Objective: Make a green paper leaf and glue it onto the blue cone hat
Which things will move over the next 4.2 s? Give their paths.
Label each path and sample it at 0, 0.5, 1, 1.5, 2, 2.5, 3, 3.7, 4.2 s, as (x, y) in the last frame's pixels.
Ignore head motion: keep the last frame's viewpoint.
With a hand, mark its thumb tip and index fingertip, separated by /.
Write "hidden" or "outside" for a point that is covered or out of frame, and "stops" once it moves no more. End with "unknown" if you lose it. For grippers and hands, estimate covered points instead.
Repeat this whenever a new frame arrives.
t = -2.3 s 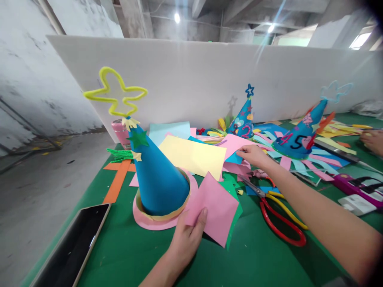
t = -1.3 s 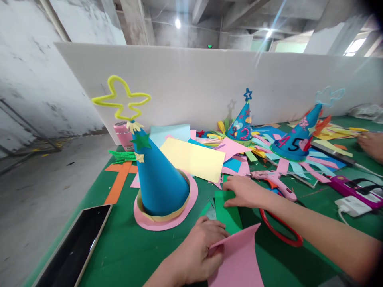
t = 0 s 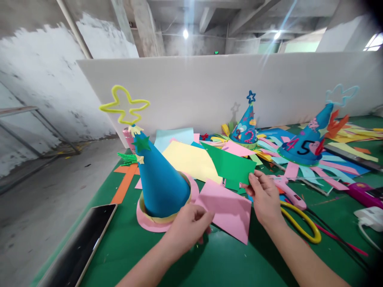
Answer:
pointed green paper piece: (232, 167) (194, 206) (193, 209) (191, 214) (197, 210) (202, 218) (200, 214) (199, 220) (203, 214)
left hand: (218, 210)/(212, 227) (198, 212)/(205, 224) (195, 211)/(202, 221) (201, 214)/(197, 214) (203, 217)/(203, 224) (204, 220)/(200, 238) (202, 219)/(196, 239) (200, 216)/(200, 229) (206, 221)/(209, 227)
right hand: (249, 174)/(250, 175) (223, 202)/(217, 197) (220, 206)/(216, 192) (217, 211)/(213, 193) (216, 211)/(215, 189) (208, 223)/(213, 218) (208, 225)/(204, 223) (209, 221)/(210, 202) (209, 220)/(215, 220)

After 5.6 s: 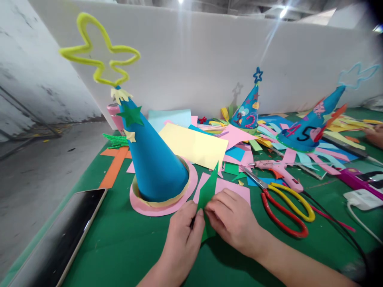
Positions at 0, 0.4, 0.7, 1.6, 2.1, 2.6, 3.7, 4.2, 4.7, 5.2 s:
pointed green paper piece: (208, 201) (206, 198) (206, 193) (207, 196) (205, 197) (207, 194) (208, 198) (206, 200) (204, 198) (202, 196)
left hand: (201, 210)/(197, 227) (200, 208)/(198, 223) (200, 210)/(201, 226) (203, 205)/(198, 222) (203, 203)/(205, 216) (204, 205)/(199, 225) (206, 203)/(212, 206) (210, 207)/(213, 219) unknown
right hand: (208, 211)/(207, 215) (208, 208)/(205, 210) (208, 209)/(206, 214) (212, 201)/(212, 208) (210, 204)/(209, 204) (219, 192)/(219, 197) (208, 203)/(211, 204) (210, 209)/(210, 212) (223, 193)/(221, 186) (208, 210)/(208, 213)

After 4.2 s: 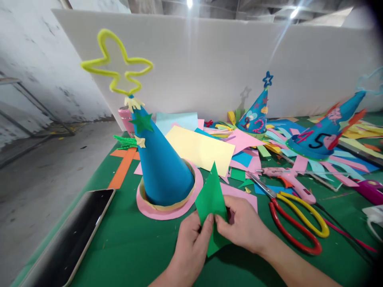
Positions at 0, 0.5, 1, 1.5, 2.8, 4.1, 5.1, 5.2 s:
pointed green paper piece: (212, 207) (210, 205) (208, 203) (209, 208) (217, 206) hidden (216, 234) (215, 235)
right hand: (216, 217)/(216, 220) (231, 201)/(228, 194) (214, 218)/(214, 221) (222, 214)/(222, 221) (231, 218)/(233, 199) (286, 202)/(283, 193) (276, 182)/(270, 172) (287, 178)/(283, 172)

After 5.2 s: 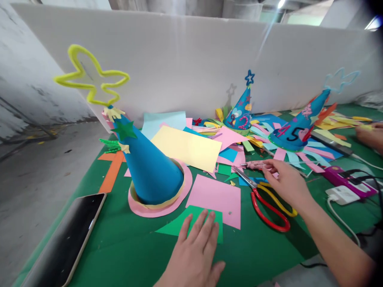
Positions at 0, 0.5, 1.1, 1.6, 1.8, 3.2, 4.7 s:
pale yellow paper sheet: (187, 147) (187, 147) (187, 147) (187, 147) (187, 147) (181, 140) (181, 140)
left hand: (223, 264)/(221, 230) (213, 258)/(221, 234) (215, 243)/(216, 212) (219, 258)/(217, 221) (223, 257)/(220, 220) (217, 187)/(215, 175) (203, 157)/(210, 151)
right hand: (265, 171)/(262, 165) (275, 178)/(278, 173) (235, 201)/(232, 187) (219, 199)/(219, 192) (221, 191)/(212, 174) (208, 137)/(208, 136) (205, 159)/(204, 154)

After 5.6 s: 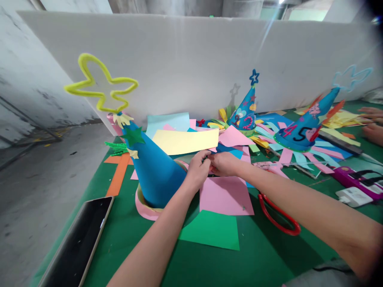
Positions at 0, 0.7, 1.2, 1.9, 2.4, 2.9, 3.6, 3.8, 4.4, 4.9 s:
pale yellow paper sheet: (186, 142) (189, 149) stops
orange marker pen: hidden (269, 174) (248, 197) (241, 204) (245, 199) (284, 176) (250, 207) (249, 203) stops
clear marker cap: hidden (240, 178) (223, 204) hidden hidden hidden outside (240, 280) hidden hidden
left hand: (208, 162)/(216, 155) outside/(239, 247) outside/(236, 244) (224, 217)/(221, 222) (222, 215)/(213, 229) (222, 269)/(223, 274) (238, 276)/(240, 271) (231, 273)/(240, 265) (237, 265)/(238, 256) (233, 269)/(231, 242)
right hand: (211, 170)/(210, 166) (278, 171)/(277, 171) (258, 191)/(248, 190) (247, 196)/(236, 199) (250, 186)/(241, 195) (281, 167)/(269, 163) (242, 205)/(234, 205) (243, 201)/(235, 203) stops

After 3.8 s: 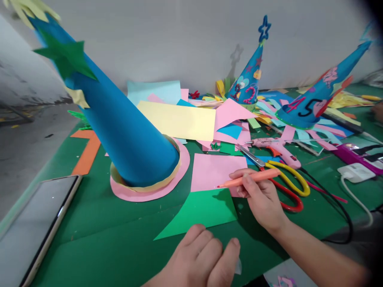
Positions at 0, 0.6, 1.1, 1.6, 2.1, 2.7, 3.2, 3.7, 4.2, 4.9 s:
orange marker pen: (250, 179) (250, 178) (247, 177) (246, 174) (246, 176) (258, 171) (244, 176) (236, 180) (236, 180) (225, 168)
clear marker cap: (238, 266) hidden hidden hidden hidden (203, 187) (205, 185) hidden hidden (200, 177)
left hand: (226, 259)/(237, 249) (232, 248)/(233, 238) (227, 251)/(225, 222) (227, 252)/(223, 224) (227, 248)/(222, 224) (203, 187)/(208, 190) (204, 187)/(212, 182) (201, 188)/(210, 182) (205, 187)/(212, 187) (202, 180)/(205, 162)
right hand: (243, 176)/(232, 179) (243, 176)/(231, 178) (241, 175)/(230, 177) (240, 172)/(228, 170) (238, 175)/(227, 172) (247, 171)/(238, 168) (235, 175)/(230, 177) (224, 180)/(224, 182) (224, 179)/(224, 181) (226, 161)/(220, 160)

